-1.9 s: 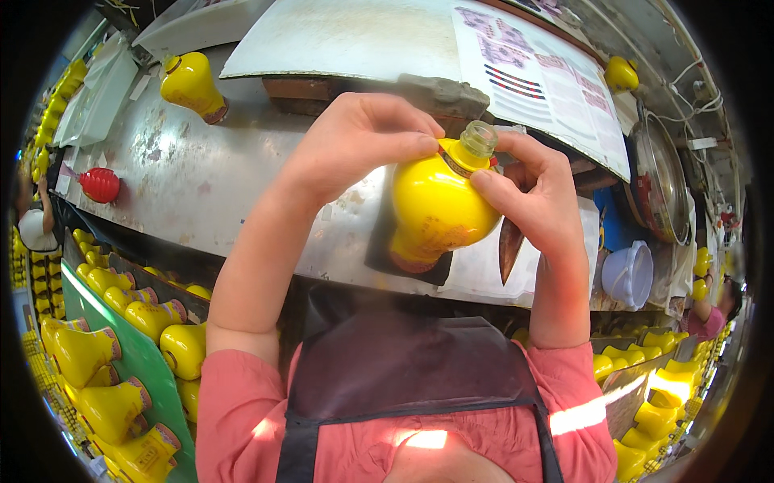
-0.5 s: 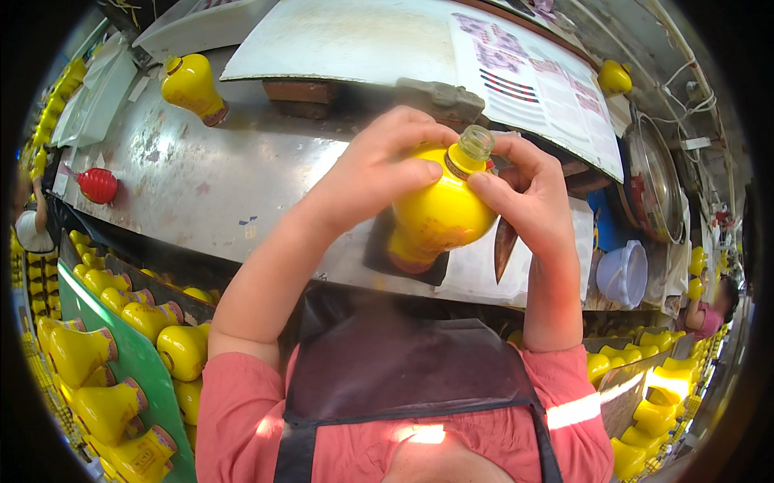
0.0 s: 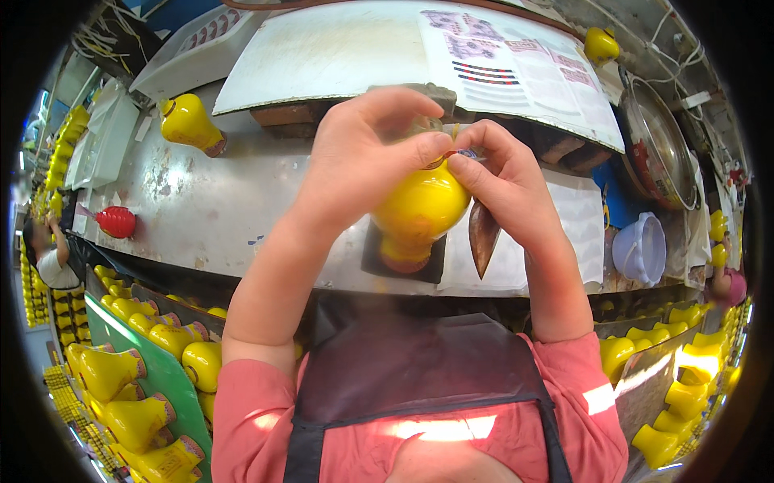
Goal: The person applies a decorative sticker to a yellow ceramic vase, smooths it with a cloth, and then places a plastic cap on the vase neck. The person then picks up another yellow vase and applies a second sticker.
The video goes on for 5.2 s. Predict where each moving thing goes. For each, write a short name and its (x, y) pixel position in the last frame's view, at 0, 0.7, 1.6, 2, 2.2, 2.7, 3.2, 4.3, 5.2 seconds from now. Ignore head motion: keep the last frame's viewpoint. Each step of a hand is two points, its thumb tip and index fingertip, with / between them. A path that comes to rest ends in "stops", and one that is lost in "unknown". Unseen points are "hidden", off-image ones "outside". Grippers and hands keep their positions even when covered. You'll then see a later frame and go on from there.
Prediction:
yellow ceramic vase: (418, 203) (417, 209) (400, 194) (400, 192) (401, 192) (400, 191) (399, 193) (405, 191) (398, 191)
brown pointed scraper: (484, 229) (478, 239) (466, 205) (465, 202) (464, 203) (467, 202) (472, 194) (465, 205) (451, 203)
small gray cloth: (469, 152) (470, 135) (447, 104) (440, 98) (441, 98) (434, 96) hidden (439, 105) (436, 101)
left hand: (439, 143)/(431, 117) (430, 166)/(419, 147) (377, 166)/(378, 119) (389, 157)/(382, 120) stops
right hand: (453, 159)/(455, 155) (446, 170)/(450, 171) (420, 149)/(413, 137) (416, 145)/(414, 137) (411, 143)/(411, 135) (413, 147)/(412, 139) (413, 148)/(411, 137) (419, 135)/(410, 129) (411, 134)/(415, 126)

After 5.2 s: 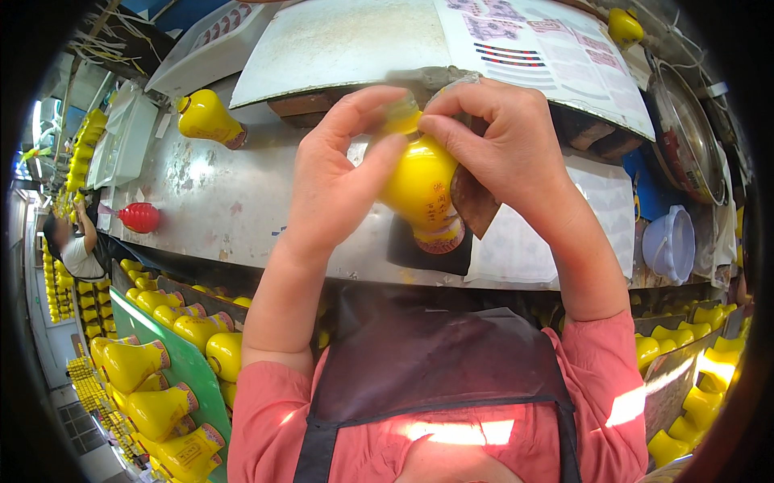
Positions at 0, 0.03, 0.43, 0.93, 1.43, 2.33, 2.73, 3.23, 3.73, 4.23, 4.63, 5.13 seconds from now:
brown pointed scraper: (476, 193) (477, 193) (483, 192) (488, 193) (496, 188) (491, 167) (493, 175) (497, 190) (497, 193) (495, 195) (484, 200) (499, 206)
small gray cloth: (457, 85) (457, 84) (459, 86) (462, 83) (455, 84) (442, 73) (444, 74) (452, 84) (454, 86) (455, 92) (456, 113) (460, 117)
left hand: (400, 142)/(402, 97) (400, 142)/(402, 97) (401, 141)/(401, 99) (403, 139)/(403, 98) (400, 135)/(403, 92) (402, 127)/(400, 84) (403, 128)/(402, 85) (398, 113)/(403, 95) (416, 137)/(409, 105) (419, 139)/(409, 108) (395, 132)/(413, 96) (394, 134)/(410, 95)
right hand: (432, 121)/(435, 111) (432, 121)/(436, 112) (433, 121)/(434, 111) (429, 123)/(437, 109) (442, 118)/(433, 111) (425, 115)/(430, 112) (427, 120)/(429, 114) (438, 127)/(433, 124) (436, 130)/(438, 125) (440, 125)/(437, 124) (432, 135)/(436, 100) (449, 122)/(435, 92)

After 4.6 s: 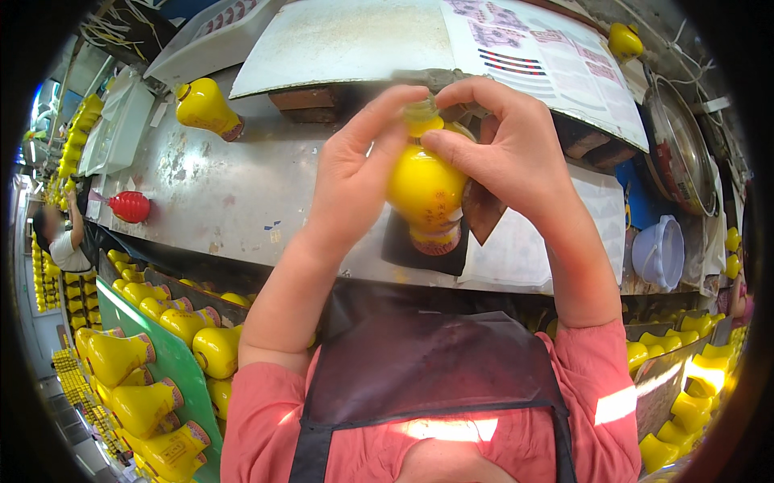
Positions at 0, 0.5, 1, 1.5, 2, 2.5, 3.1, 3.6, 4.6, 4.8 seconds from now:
yellow ceramic vase: (428, 181) (430, 179) (435, 185) (434, 187) (439, 193) (439, 199) (437, 188) stops
brown pointed scraper: (485, 199) (500, 205) (499, 224) (498, 234) (498, 240) (502, 248) (503, 217) (498, 215) (507, 221) (502, 253)
small gray cloth: (462, 114) (465, 118) (466, 129) (470, 136) (487, 147) (484, 154) (485, 129) (486, 134) (489, 138) (475, 157)
left hand: (402, 128)/(421, 94) (400, 130)/(418, 93) (436, 130)/(428, 115) (438, 130)/(430, 113) (451, 144)/(440, 127) (445, 139)/(445, 126) (434, 148)/(446, 103) (431, 139)/(447, 105) (435, 155)/(444, 113) (442, 131)/(443, 106)
right hand: (438, 134)/(442, 100) (455, 122)/(442, 92) (483, 148)/(459, 123) (482, 162)/(463, 144) (484, 178)/(474, 158) (487, 183)/(472, 167) (458, 148)/(463, 118) (450, 144)/(464, 125) (465, 145)/(463, 129) (478, 171)/(465, 146)

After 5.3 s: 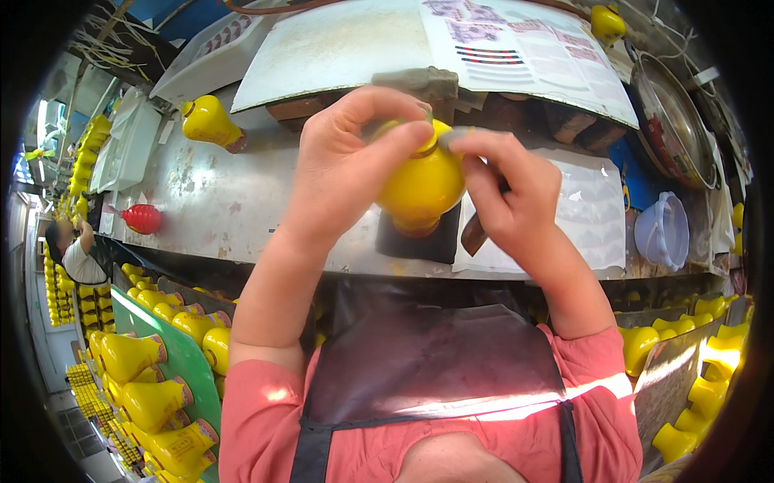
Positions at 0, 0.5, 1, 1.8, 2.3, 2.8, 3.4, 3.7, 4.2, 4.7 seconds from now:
yellow ceramic vase: (418, 176) (413, 184) (413, 181) (413, 184) (408, 191) (391, 182) (387, 177) (397, 187) (242, 165) (187, 155)
brown pointed scraper: (476, 226) (475, 235) (469, 239) (470, 241) (460, 249) (442, 256) (458, 222) (461, 246) (525, 234) (507, 243)
small gray cloth: (457, 138) (453, 138) (447, 152) (450, 153) (431, 163) (396, 161) (396, 119) (397, 148) (483, 175) (473, 200)
left hand: (427, 132)/(418, 122) (425, 149)/(409, 111) (417, 145)/(396, 106) (420, 148)/(395, 99) (404, 143)/(389, 92) (368, 130)/(359, 99) (359, 121)/(356, 100) (377, 138)/(369, 123) (205, 143)/(185, 137) (158, 139)/(146, 145)
right hand: (464, 170)/(448, 148) (465, 177)/(452, 153) (458, 181)/(442, 171) (457, 183)/(443, 171) (444, 191)/(428, 177) (419, 190)/(395, 176) (413, 149)/(399, 125) (427, 172)/(405, 154) (495, 163)/(488, 161) (479, 190)/(473, 188)

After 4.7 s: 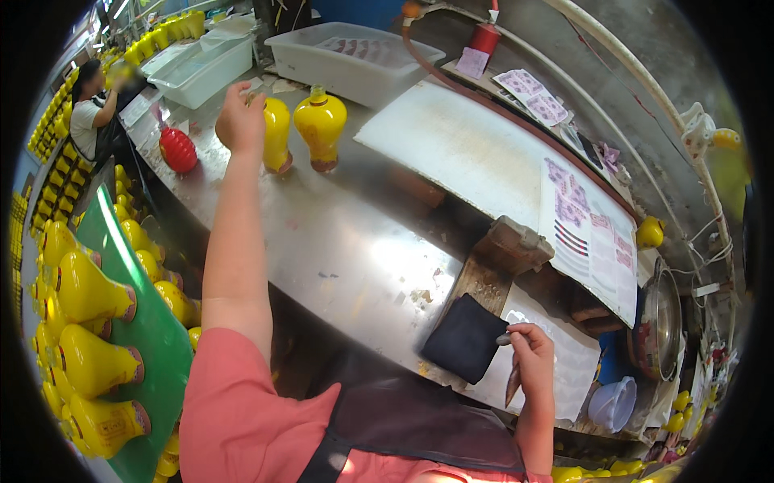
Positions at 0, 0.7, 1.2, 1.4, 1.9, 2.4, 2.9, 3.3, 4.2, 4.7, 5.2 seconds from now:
brown pointed scraper: (514, 380) (488, 400) hidden hidden hidden (510, 415) (511, 411) (508, 411) (569, 433) (561, 431) (530, 428)
small gray cloth: (504, 339) (486, 352) (482, 363) (480, 367) (476, 377) hidden hidden hidden hidden hidden hidden
white decal cover paper: (542, 356) (542, 356) (542, 356) (542, 356) (542, 356) (545, 365) (550, 366) (551, 367) (566, 373) (557, 368) (549, 366)
left hand: (262, 94)/(245, 88) (520, 295)/(525, 293) (560, 464)/(554, 463) (574, 430)/(572, 432) (484, 350)/(490, 352) (487, 382)/(500, 361) (499, 381)/(504, 352) (500, 380)/(502, 347) (481, 370)/(502, 342) (490, 379)/(500, 366) (562, 309)/(546, 280)
right hand: (513, 334)/(509, 330) (490, 351)/(486, 343) (494, 384)/(494, 378) (475, 380)/(482, 376) (469, 381)/(479, 380) (517, 376)/(514, 378) (514, 374)/(505, 377) (506, 376)/(498, 377) (596, 414)/(594, 416) (580, 394)/(574, 395) (540, 389)/(536, 391)

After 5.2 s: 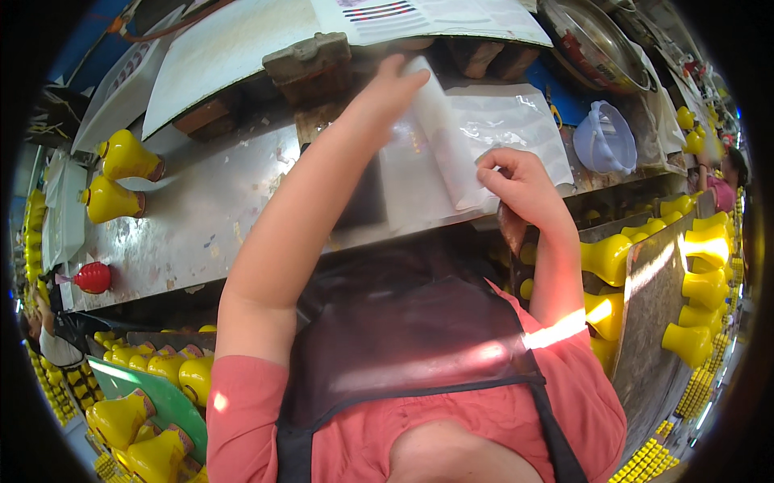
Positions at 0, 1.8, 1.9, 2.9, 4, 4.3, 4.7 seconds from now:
brown pointed scraper: (512, 225) (468, 194) (471, 194) (521, 174) (620, 166) (653, 162) (699, 120)
white decal cover paper: (478, 142) (483, 148) (482, 148) (516, 135) (596, 132) (598, 112) (681, 58)
left hand: (428, 77)/(399, 67) (453, 71)/(449, 78) (453, 77)/(447, 80) (408, 216)/(411, 211) (412, 221)/(420, 200) stops
right hand: (482, 174)/(482, 179) (451, 153)/(457, 158) (456, 152)/(461, 158) (503, 132)/(522, 140) (632, 129)/(630, 121) (660, 110)/(653, 110) (713, 105)/(710, 99)

